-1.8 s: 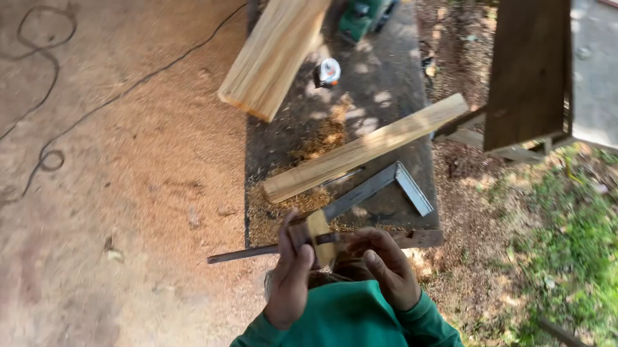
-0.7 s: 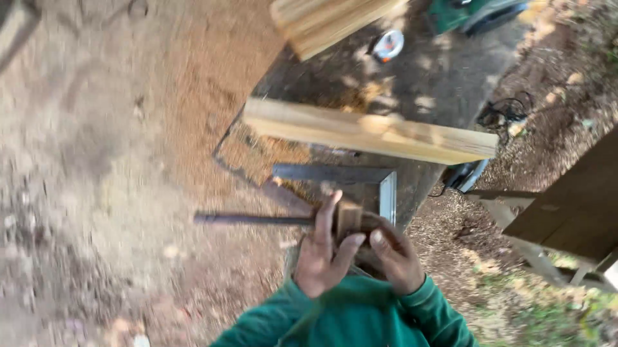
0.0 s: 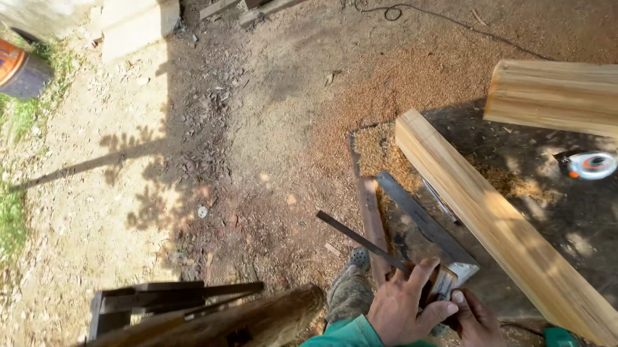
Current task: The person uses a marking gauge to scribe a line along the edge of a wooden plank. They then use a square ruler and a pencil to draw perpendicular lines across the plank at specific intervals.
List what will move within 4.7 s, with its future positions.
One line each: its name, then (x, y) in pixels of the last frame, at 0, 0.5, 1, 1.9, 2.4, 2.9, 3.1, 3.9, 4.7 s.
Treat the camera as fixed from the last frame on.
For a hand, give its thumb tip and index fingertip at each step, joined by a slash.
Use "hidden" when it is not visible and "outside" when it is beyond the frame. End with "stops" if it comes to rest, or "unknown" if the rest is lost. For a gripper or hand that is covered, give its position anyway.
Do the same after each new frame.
wooden marking gauge: (439, 286) (452, 288) (425, 329) (502, 324) outside outside outside outside outside
metal try square: (439, 236) (439, 236) (439, 236) (412, 224) (373, 231) (392, 259) (399, 263) (398, 263) (395, 249)
left hand: (453, 303)/(435, 257) (473, 317)/(445, 267) (435, 294)/(423, 287) (418, 272)/(437, 255) (368, 255)/(387, 249) (371, 251)/(395, 245) (375, 256)/(415, 251) (376, 254)/(411, 250) (481, 341)/(498, 338)
right hand: (463, 299)/(446, 290) (455, 313)/(444, 300) (504, 325)/(480, 286) (502, 319)/(484, 335) (486, 332)/(487, 346) (492, 344)/outside (491, 343)/outside (494, 341)/outside outside

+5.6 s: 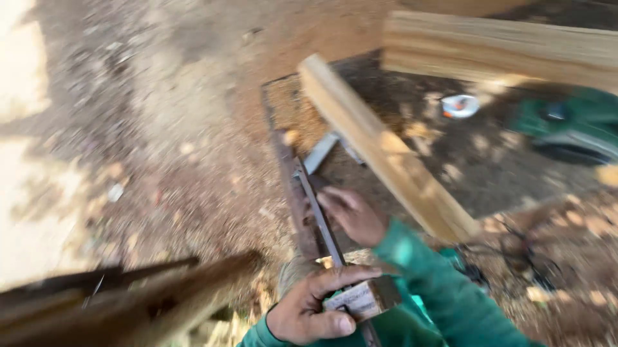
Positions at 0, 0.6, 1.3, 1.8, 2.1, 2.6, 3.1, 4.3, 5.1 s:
wooden marking gauge: (359, 297) (241, 244) (302, 237) (299, 239) (307, 234) (339, 233) (347, 232) (353, 225) (352, 226)
narrow wooden plank: (384, 149) (328, 141) (324, 135) (323, 141) (330, 137) (322, 142) (322, 142) (315, 150) (310, 144)
left hand: (351, 329)/(380, 278) (225, 249)/(220, 234) (319, 241)/(300, 221) (315, 245)/(294, 223) (317, 245)/(298, 218) (337, 235)/(337, 223) (338, 259)/(335, 263) (338, 240)/(341, 242) (341, 235)/(344, 241)
right hand: (325, 200)/(320, 194) (375, 197)/(371, 154) (372, 196)/(368, 154) (380, 222)/(387, 166) (392, 237)/(400, 190) (373, 262)/(382, 233) (362, 255)/(373, 224) (358, 254)/(375, 226) (355, 254)/(375, 227)

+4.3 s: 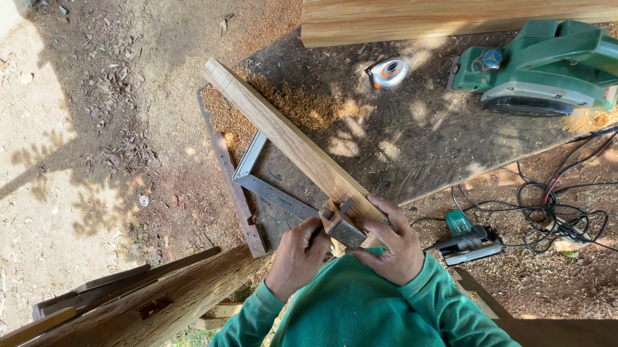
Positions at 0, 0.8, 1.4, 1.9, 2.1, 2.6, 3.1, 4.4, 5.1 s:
wooden marking gauge: (341, 224) (340, 225) (342, 225) (344, 227) (345, 228) (343, 228) (341, 229) (328, 221) (342, 226)
left hand: (324, 239)/(328, 241) (325, 235)/(328, 241) (322, 236)/(326, 240) (324, 234)/(323, 244) (326, 234)/(322, 244) (323, 235)/(322, 245) (324, 236)/(316, 227) (314, 225)/(308, 223) (326, 240)/(320, 218)
right hand: (348, 253)/(363, 224) (349, 251)/(364, 226) (348, 260)/(356, 200) (352, 258)/(327, 200) (357, 254)/(324, 206) (356, 254)/(323, 208) (351, 261)/(325, 206) (355, 250)/(357, 175) (369, 235)/(352, 177)

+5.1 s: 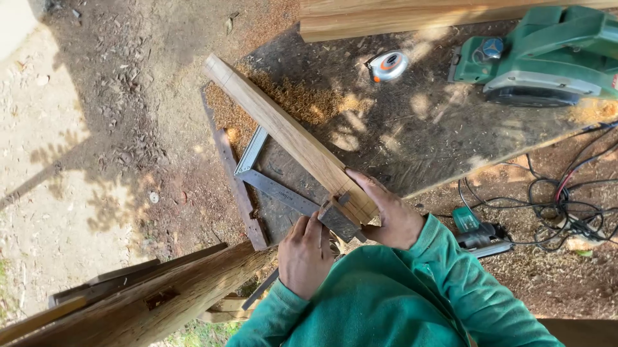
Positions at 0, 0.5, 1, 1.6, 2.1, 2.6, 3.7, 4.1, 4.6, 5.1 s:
wooden marking gauge: (338, 221) (341, 221) (341, 219) (349, 221) (349, 225) (344, 226) (333, 223) (334, 226) (334, 228) (342, 235)
left hand: (322, 234)/(317, 212) (325, 227)/(317, 209) (326, 233)/(320, 209) (331, 241)/(326, 217) (346, 258)/(320, 230) (353, 234)/(321, 216) (347, 232)/(316, 215) (350, 233)/(315, 215) (349, 232)/(315, 217) (356, 240)/(323, 224)
right hand: (364, 231)/(350, 173) (368, 227)/(348, 174) (351, 250)/(338, 194) (368, 253)/(338, 192) (367, 251)/(337, 196) (389, 236)/(352, 174) (305, 176)/(298, 131) stops

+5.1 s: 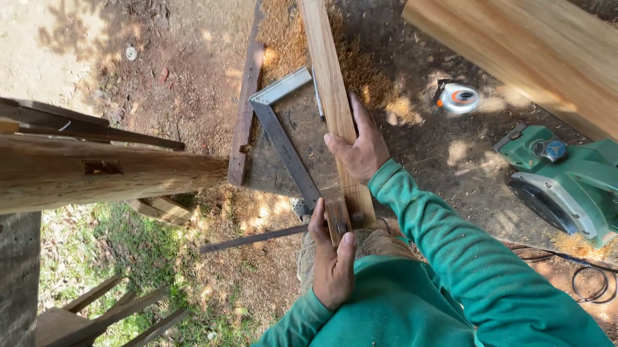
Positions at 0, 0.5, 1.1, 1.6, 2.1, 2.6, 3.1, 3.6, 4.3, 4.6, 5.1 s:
wooden marking gauge: (337, 221) (333, 206) (296, 103) (292, 40) (290, 34) (290, 33) (289, 22) (287, 23) (286, 21) (290, 108) (274, 193)
narrow wooden plank: (334, 98) (333, 104) (332, 111) (330, 81) (329, 70) (329, 69) (330, 65) (331, 76) (334, 95) (339, 105) (311, 90)
left hand: (349, 235)/(323, 200) (345, 220)/(318, 184) (300, 107)/(278, 90) (300, 43)/(281, 25) (296, 29)/(279, 26) (296, 29)/(279, 23) (295, 16)/(278, 11) (292, 14)/(278, 11) (290, 14)/(274, 9) (298, 102)/(279, 92) (275, 205)/(257, 180)
right hand: (330, 139)/(351, 93) (328, 142)/(347, 94) (326, 151)/(350, 96) (341, 158)/(352, 103) (341, 163)/(357, 107) (343, 160)/(355, 106) (344, 157)/(357, 102) (342, 156)/(362, 106) (343, 147)/(362, 102) (336, 139)/(366, 102) (354, 241)/(366, 178)

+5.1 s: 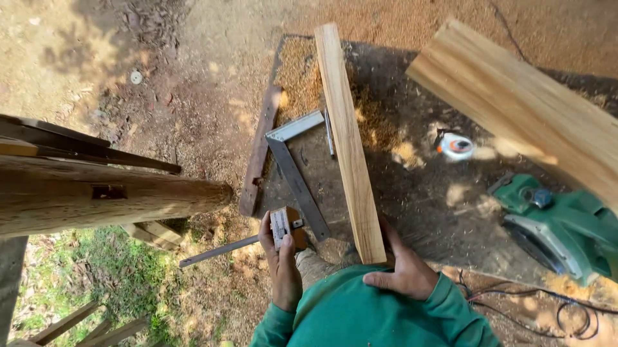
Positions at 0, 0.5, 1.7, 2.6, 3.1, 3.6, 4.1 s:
wooden marking gauge: (286, 227) (351, 245) (351, 232) (350, 220) (309, 266) (302, 253) (326, 259)
narrow wooden plank: (349, 145) (367, 161) (368, 160) (369, 158) (374, 147) stops
left hand: (287, 240)/(269, 213) (359, 259)/(339, 223) (359, 246)/(336, 212) (362, 230)/(338, 199) (320, 285)/(312, 252) (286, 258)/(312, 245) (317, 288)/(312, 231)
right hand: (366, 280)/(375, 216) (361, 258)/(384, 205) (366, 254)/(381, 201) (364, 246)/(379, 196) (378, 278)/(383, 250) (311, 290)/(308, 232) (348, 257)/(332, 236)

